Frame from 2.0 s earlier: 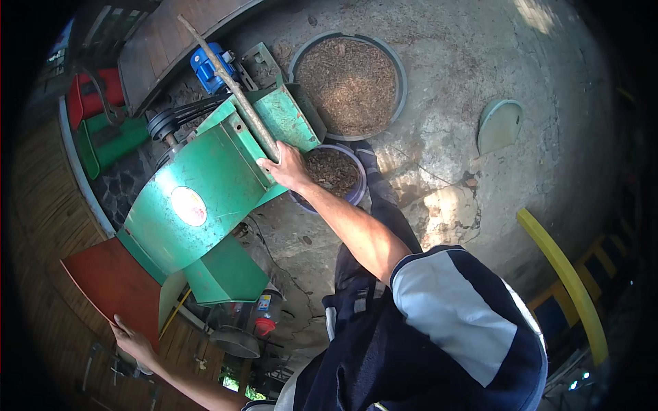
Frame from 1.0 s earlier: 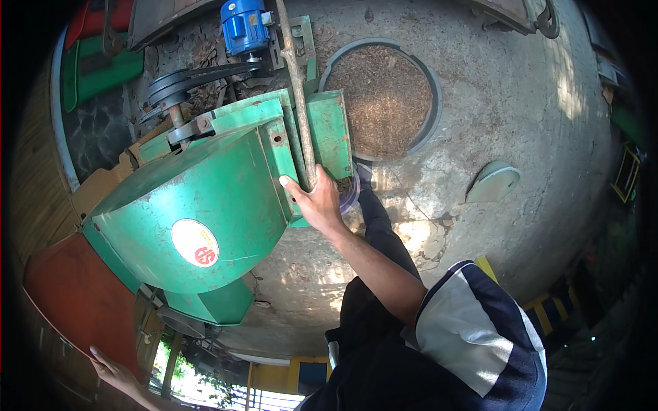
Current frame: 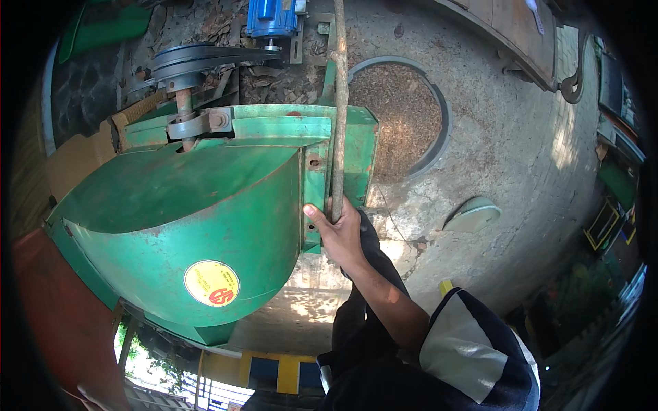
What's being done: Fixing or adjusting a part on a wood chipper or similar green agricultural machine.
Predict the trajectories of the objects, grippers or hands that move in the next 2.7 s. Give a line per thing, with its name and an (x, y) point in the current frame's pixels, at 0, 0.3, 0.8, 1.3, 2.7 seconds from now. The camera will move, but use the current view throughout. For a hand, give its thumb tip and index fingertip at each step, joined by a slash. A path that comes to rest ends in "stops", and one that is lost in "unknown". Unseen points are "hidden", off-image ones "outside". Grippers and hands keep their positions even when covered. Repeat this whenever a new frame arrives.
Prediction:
long wooden stick: (341, 98) (339, 96) (337, 122) (348, 121) (338, 107)
right hand: (308, 207)/(315, 201) (306, 204)/(318, 197) (298, 181)/(315, 181) (306, 199)/(316, 191) (301, 195)/(309, 191)

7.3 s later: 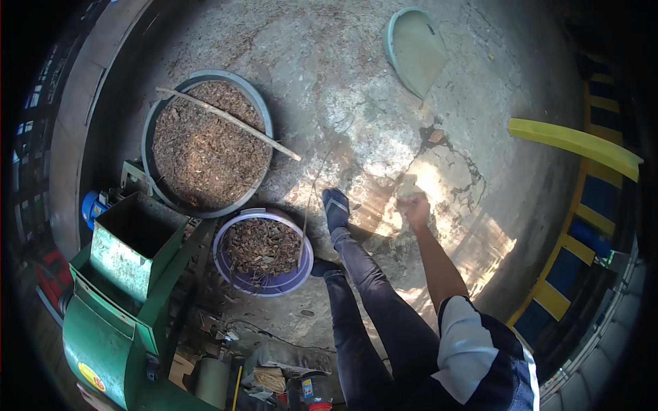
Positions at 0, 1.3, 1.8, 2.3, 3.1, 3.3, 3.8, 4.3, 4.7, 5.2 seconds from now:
right hand: (393, 200)/(397, 204) (108, 258)/(95, 234) (104, 227)/(104, 190) (85, 369)/(69, 363) (85, 389)/(72, 371) (88, 391)/(73, 374) (94, 401)/(78, 382) (95, 401)/(76, 384) outside (374, 243)/(352, 229)

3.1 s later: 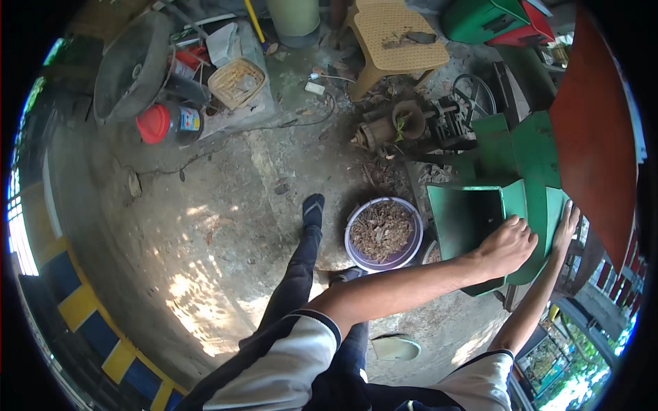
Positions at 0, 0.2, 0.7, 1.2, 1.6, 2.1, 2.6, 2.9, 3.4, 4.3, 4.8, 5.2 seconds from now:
purple basin of dry leaves: (383, 234) (383, 234) (383, 234) (383, 234) (383, 234) (383, 234) (383, 234) (381, 230) (366, 246) (370, 255) stops
thin grey strap: hidden hidden hidden hidden hidden hidden hidden hidden hidden (402, 213) (394, 202) (389, 195)
left hand: (524, 245)/(521, 237) (521, 246)/(515, 241) (524, 245)/(515, 244) (521, 238)/(510, 238) (521, 214)/(506, 207) (523, 203)/(500, 198) (524, 181)/(511, 190) (541, 157)/(521, 164) (519, 194)/(495, 205) (538, 239)/(505, 251) (585, 182)/(570, 187) (578, 129)/(566, 129)
right hand: (572, 200)/(573, 192) (571, 197)/(575, 190) (573, 198)/(576, 191) (572, 200)/(577, 202) (528, 264)/(539, 256) (382, 334)/(394, 329) (375, 297)/(379, 298) (371, 260)/(372, 262) (359, 280)/(359, 279) (379, 246)/(386, 246) (385, 207)/(386, 204) (375, 191)/(380, 189)

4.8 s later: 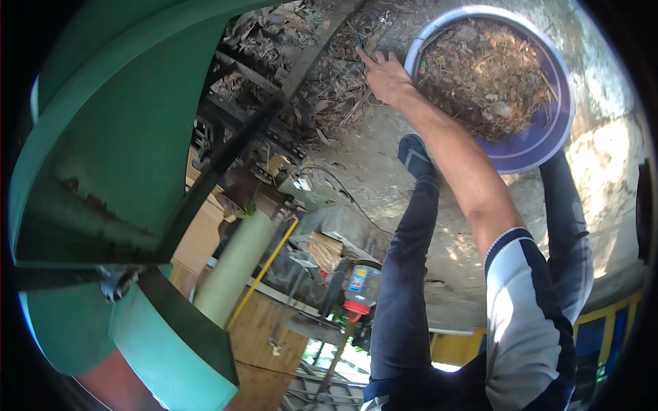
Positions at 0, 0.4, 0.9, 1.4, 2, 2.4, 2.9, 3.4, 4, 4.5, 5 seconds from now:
purple basin of dry leaves: (489, 88) (489, 88) (525, 97) hidden hidden hidden hidden hidden hidden hidden hidden
thin grey strap: (370, 60) (371, 57) (432, 96) hidden hidden hidden hidden hidden hidden hidden hidden
left hand: (140, 378)/(152, 381) (120, 340)/(132, 343) (153, 339)/(165, 346) (156, 354)/(170, 358) unknown
right hand: (380, 85)/(377, 78) (373, 91)/(368, 77) (420, 121)/(421, 106) unknown

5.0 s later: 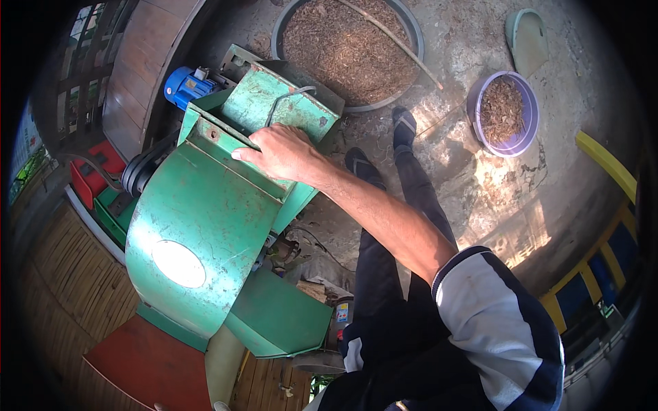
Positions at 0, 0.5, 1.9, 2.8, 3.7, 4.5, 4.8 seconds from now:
thin grey strap: (276, 103) (273, 103) (276, 96) (279, 89) (334, 161) (383, 156) (365, 132)
left hand: (155, 407)/(168, 405) (155, 407)/(163, 402) (409, 355)/(396, 327) (300, 246)/(296, 230) (381, 182)/(373, 145) (349, 197)/(350, 203) (328, 223)/(332, 227)
right hand: (235, 153)/(263, 152) (237, 152)/(265, 152) (245, 154)/(275, 150) (247, 163)/(280, 156) (395, 170)/(388, 161) (407, 135)/(408, 130) (391, 85)/(390, 82)

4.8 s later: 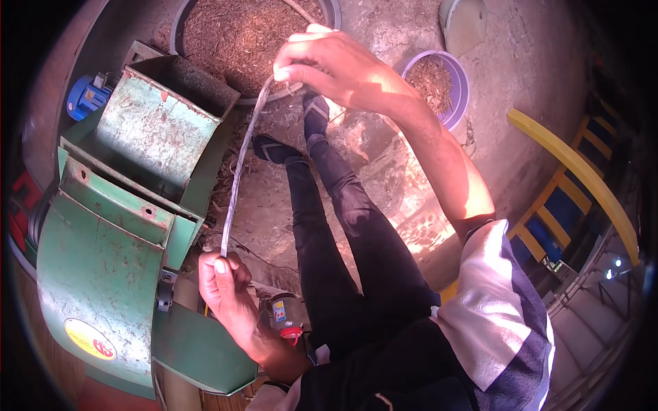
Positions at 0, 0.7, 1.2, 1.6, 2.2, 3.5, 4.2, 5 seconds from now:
thin grey strap: (247, 142) (254, 228) (194, 223) (240, 128) (289, 136) (240, 145) (207, 103) (254, 75)
left hand: (219, 262)/(227, 263) (196, 289)/(191, 282) (176, 249)/(169, 250) (224, 192)/(218, 195) (265, 180)/(271, 192) (154, 135)/(168, 130) (104, 111)/(119, 98) (128, 134)/(141, 124)
right hand: (282, 72)/(283, 69) (289, 185)/(281, 186) (216, 161)/(215, 156) (235, 178)/(230, 163) (312, 99)/(315, 98) (283, 93)/(278, 96) (302, 90)/(302, 94) (352, 44)/(350, 50)

